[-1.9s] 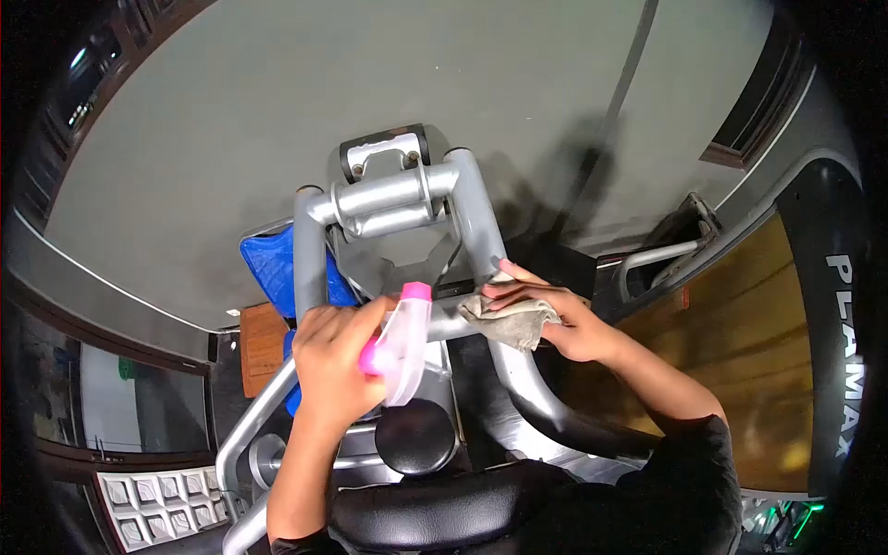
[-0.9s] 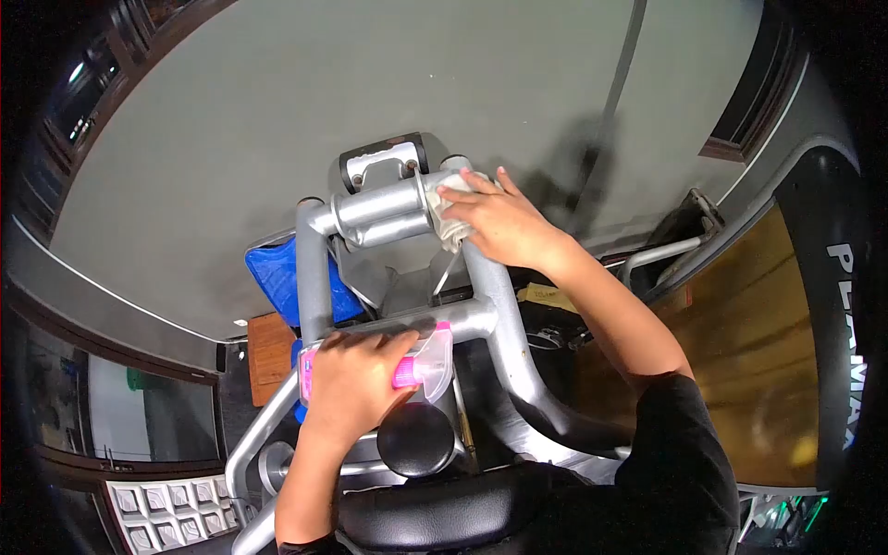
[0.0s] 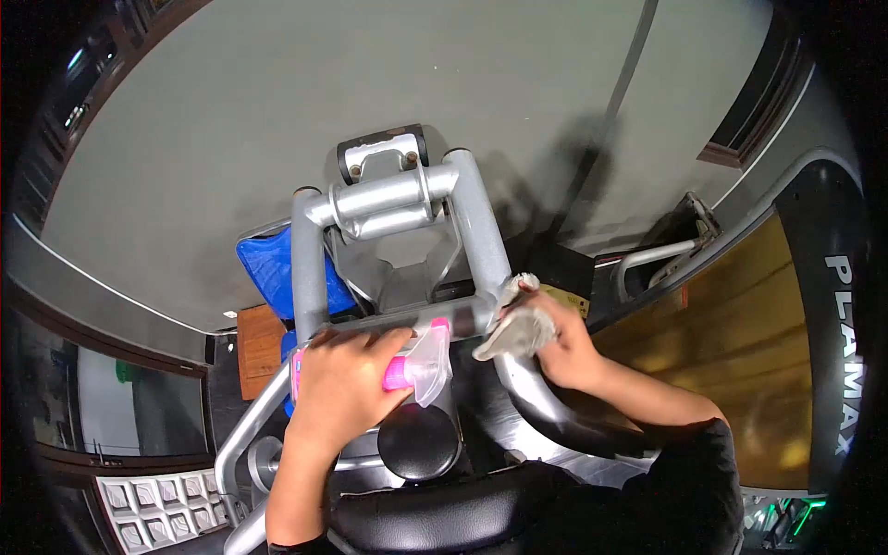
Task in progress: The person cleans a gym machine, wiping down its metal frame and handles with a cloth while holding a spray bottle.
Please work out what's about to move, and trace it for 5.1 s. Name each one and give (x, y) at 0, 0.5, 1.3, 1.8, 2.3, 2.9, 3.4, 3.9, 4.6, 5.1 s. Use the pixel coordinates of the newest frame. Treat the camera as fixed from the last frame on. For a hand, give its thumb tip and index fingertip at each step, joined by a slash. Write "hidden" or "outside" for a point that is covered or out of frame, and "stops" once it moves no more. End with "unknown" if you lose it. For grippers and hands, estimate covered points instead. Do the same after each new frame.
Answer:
clear spray bottle with pink nozzle: (395, 372) (392, 373) (390, 374) (267, 337) (253, 341) (257, 354) (231, 373) (242, 365) (223, 362) (227, 356)
grey-white cleaning cloth: (516, 323) (466, 209) (462, 269) (497, 351) (496, 365) (339, 162) (278, 153) (287, 296) (285, 296) (262, 236)
left hand: (403, 382)/(403, 336) (400, 382)/(400, 339) (401, 382)/(399, 339) (299, 348)/(285, 329) (275, 336)/(270, 330) (267, 354)/(268, 345) (248, 384)/(251, 366) (255, 372)/(253, 356) (234, 362)/(233, 348) (239, 361)/(238, 348)
right hand: (531, 341)/(506, 316) (478, 216)/(464, 196) (476, 285)/(463, 258) (503, 346)/(485, 342) (492, 360)/(481, 348) (345, 142)/(335, 132) (280, 152)/(280, 146) (290, 304)/(280, 300) (285, 330)/(281, 318) (248, 217)/(252, 225)

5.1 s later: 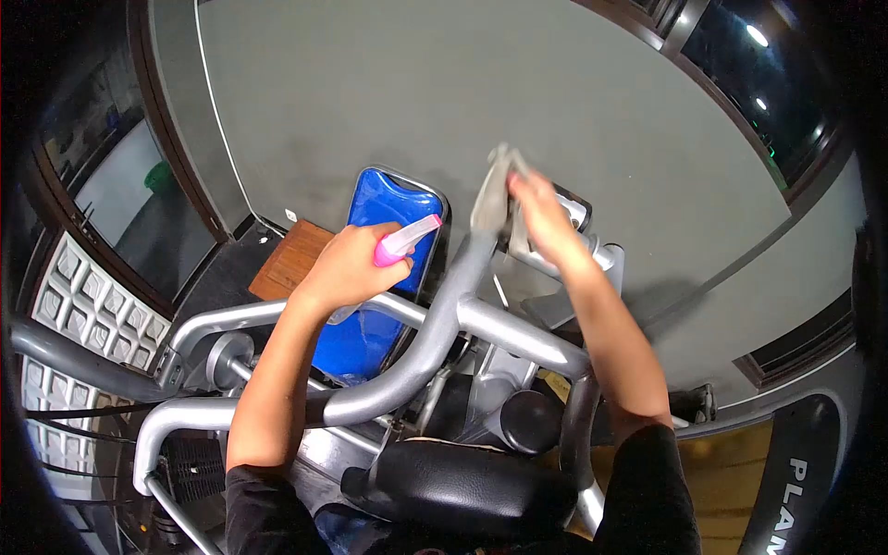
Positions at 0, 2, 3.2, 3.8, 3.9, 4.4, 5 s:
clear spray bottle with pink nozzle: (390, 251) (392, 248) (407, 283) (392, 261) (392, 261) (391, 258) (418, 283)
grey-white cleaning cloth: (497, 194) (468, 214) (479, 216) (491, 198) (475, 230) (443, 275) (567, 359)
left hand: (406, 264)/(402, 253) (404, 259)/(400, 240) (416, 300)/(420, 285) (415, 278)/(414, 265) (414, 278)/(410, 266) (414, 277)/(406, 265) (438, 301)/(434, 285)
right hand: (507, 174)/(490, 179) (474, 226)/(455, 214) (484, 231)/(465, 217) (497, 220)/(485, 192) (476, 253)/(459, 229) (452, 299)/(436, 279) (574, 386)/(554, 372)

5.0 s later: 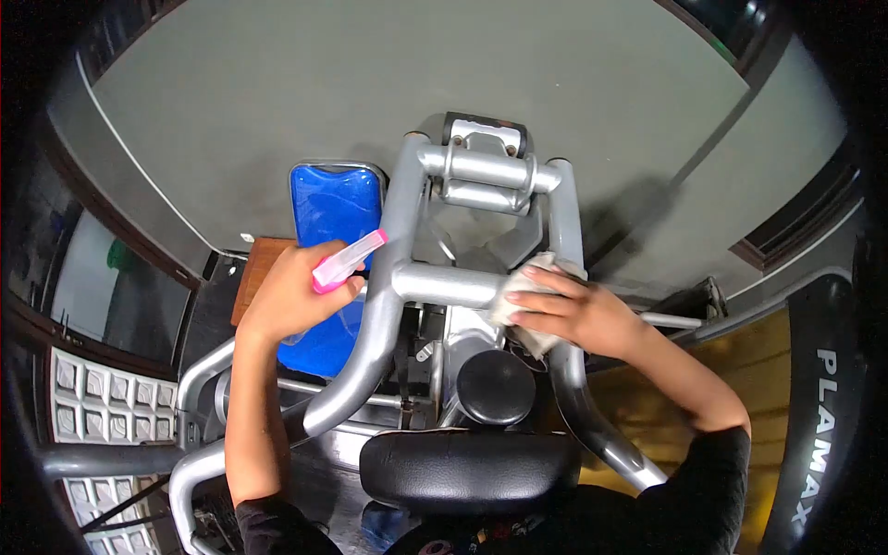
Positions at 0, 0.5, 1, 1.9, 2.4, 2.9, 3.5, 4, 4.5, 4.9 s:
clear spray bottle with pink nozzle: (333, 273) (340, 285) (353, 305) (358, 297) (362, 296) (362, 301) (372, 345) (346, 537) outside outside
grey-white cleaning cloth: (530, 300) (539, 316) (573, 419) (572, 409) (577, 412) (579, 409) (566, 405) (568, 407) (651, 422) outside
left hand: (358, 285)/(352, 269) (366, 297)/(364, 281) (385, 318)/(382, 300) (385, 306)/(379, 286) (387, 306)/(384, 287) (388, 316)/(384, 298) (407, 360)/(415, 337) (390, 537)/(404, 516) outside outside
right hand: (547, 327)/(519, 319) (548, 336)/(525, 327) (577, 434)/(567, 413) (574, 423)/(566, 398) (592, 423)/(573, 400) (587, 419)/(575, 400) (574, 414)/(567, 397) (579, 414)/(573, 398) (656, 434)/(671, 416) outside

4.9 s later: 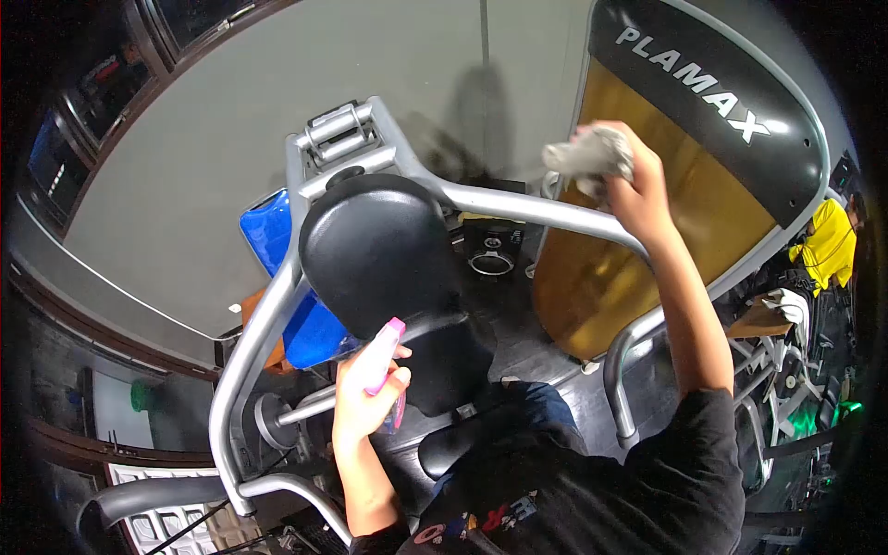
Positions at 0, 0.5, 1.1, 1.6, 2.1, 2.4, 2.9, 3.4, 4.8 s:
clear spray bottle with pink nozzle: (379, 375) (446, 427) (545, 462) (598, 419) (572, 377) (562, 362) (557, 300) (517, 251) (502, 240)
grey-white cleaning cloth: (590, 157) (751, 355) (739, 360) (715, 292) (720, 279) (723, 237) (581, 114) (533, 135) (507, 161)
left hand: (403, 373)/(401, 346) (469, 427)/(471, 389) (562, 463)/(564, 427) (612, 401)/(600, 387) (591, 351)/(553, 324) (580, 342)/(545, 313) (569, 274)/(550, 270) (527, 226)/(513, 229) (510, 215)/(493, 221)
right hand: (607, 169)/(584, 132) (757, 351)/(757, 323) (749, 353)/(743, 337) (721, 290)/(711, 275) (725, 279)/(714, 259) (728, 239)/(718, 212) (585, 105)/(571, 94) (531, 124)/(521, 123) (515, 163)/(506, 150)

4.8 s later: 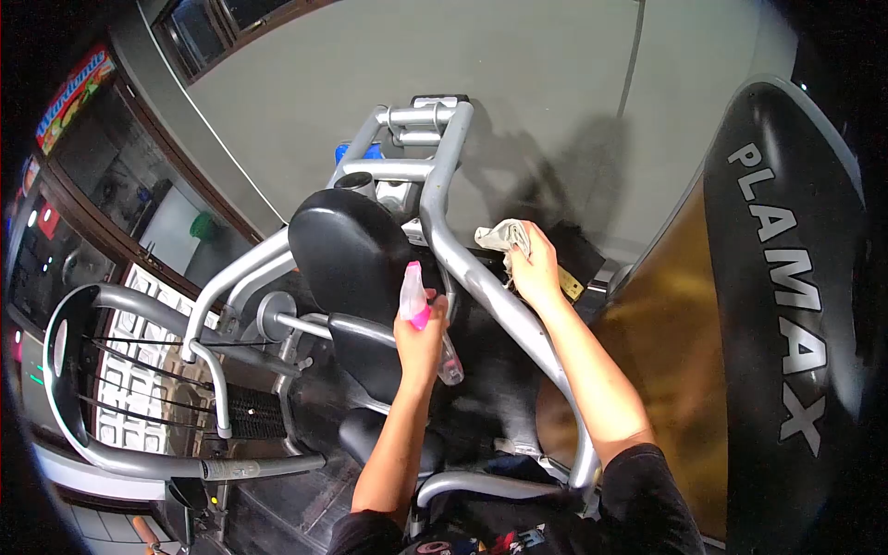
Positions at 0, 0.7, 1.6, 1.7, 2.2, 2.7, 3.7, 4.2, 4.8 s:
clear spray bottle with pink nozzle: (420, 316) (439, 366) (441, 362) (440, 362) (431, 367) (431, 366) (446, 363) (438, 366) (415, 358)
grey-white cleaning cloth: (504, 240) (468, 221) (425, 182) (424, 195) (419, 248) (426, 193) (425, 227) (426, 202) (423, 216)
left hand: (443, 299)/(432, 293) (463, 353)/(452, 339) (470, 352)/(460, 339) (469, 352)/(459, 339) (458, 356)/(447, 342) (458, 356)/(448, 342) (471, 354)/(461, 339) (463, 355)/(453, 340) (438, 348)/(429, 336)
right hand: (511, 246)/(511, 228) (471, 218)/(469, 206) (428, 190)/(421, 176) (424, 208)/(415, 196) (427, 246)/(418, 239) (425, 205)/(417, 190) (429, 236)/(415, 230) (428, 207)/(414, 199) (432, 213)/(417, 213)

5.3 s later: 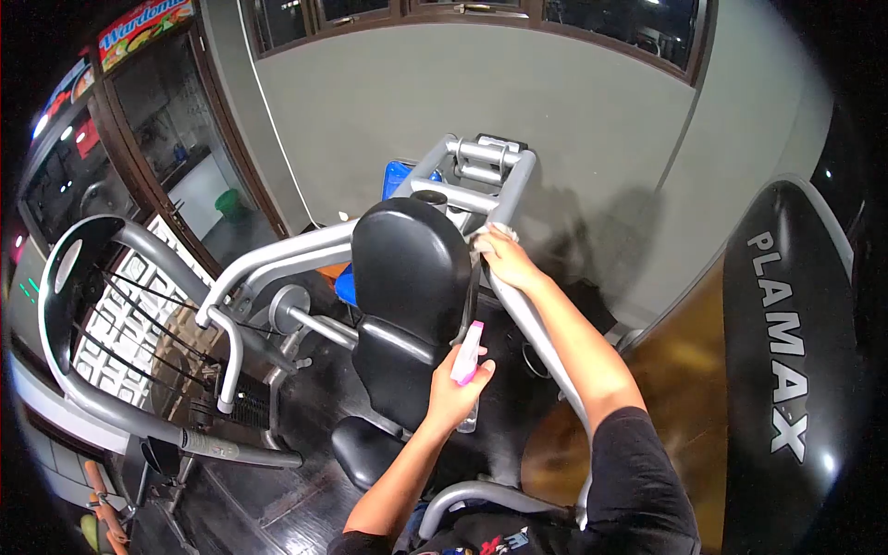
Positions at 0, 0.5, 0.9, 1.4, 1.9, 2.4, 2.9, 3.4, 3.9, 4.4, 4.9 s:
clear spray bottle with pink nozzle: (466, 369) (468, 362) (478, 360) (475, 363) (475, 370) (497, 371) (496, 370) (493, 367) (492, 371) (497, 375) (502, 372)
grey-white cleaning cloth: (491, 237) (551, 246) (574, 257) (574, 264) (554, 264) (484, 260) (492, 259) (507, 253) (497, 255) (510, 255) (513, 256)
left hand: (491, 364)/(482, 353) (496, 357)/(489, 345) (505, 350)/(500, 346) (500, 356)/(490, 346) (501, 355)/(490, 342) (523, 360)/(511, 350) (519, 363)/(507, 352) (516, 361)/(504, 351) (515, 367)/(503, 356) (519, 371)/(507, 359) (525, 371)/(513, 359)
right hand: (489, 249)/(478, 240) (575, 235)/(555, 230) (603, 243)/(580, 237) (590, 248)/(583, 243) (558, 252)/(560, 241) (497, 263)/(484, 250) (507, 256)/(495, 245) (520, 254)/(510, 242) (512, 253)/(501, 245) (519, 255)/(505, 243) (519, 250)/(502, 244)

